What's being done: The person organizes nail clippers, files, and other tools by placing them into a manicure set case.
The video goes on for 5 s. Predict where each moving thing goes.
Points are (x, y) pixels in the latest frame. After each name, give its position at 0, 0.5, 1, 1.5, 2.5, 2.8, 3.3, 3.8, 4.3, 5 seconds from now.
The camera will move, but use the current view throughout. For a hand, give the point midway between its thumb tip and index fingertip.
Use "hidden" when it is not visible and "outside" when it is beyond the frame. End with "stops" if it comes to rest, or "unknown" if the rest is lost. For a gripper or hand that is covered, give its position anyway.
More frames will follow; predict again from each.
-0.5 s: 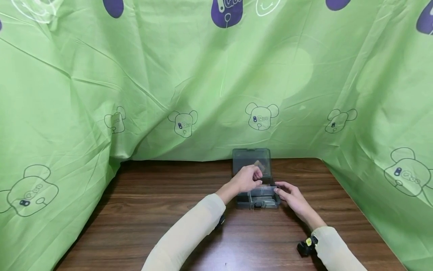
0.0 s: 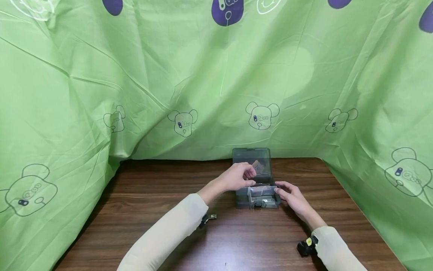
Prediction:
small silver nail clipper: (210, 217) (210, 217) (210, 217) (210, 218) (213, 214) (216, 212) (228, 203) (243, 185) (254, 177) (260, 176)
left hand: (254, 181) (229, 192) (219, 203) (212, 217) (213, 216) (216, 214) (227, 205) (243, 188) (254, 179) (261, 179)

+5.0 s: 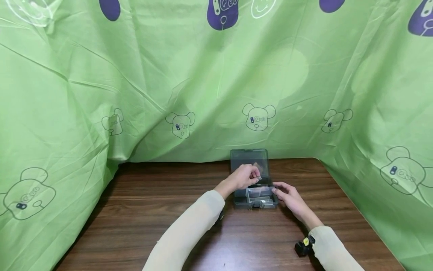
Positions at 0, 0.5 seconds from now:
small silver nail clipper: (258, 177) (256, 186)

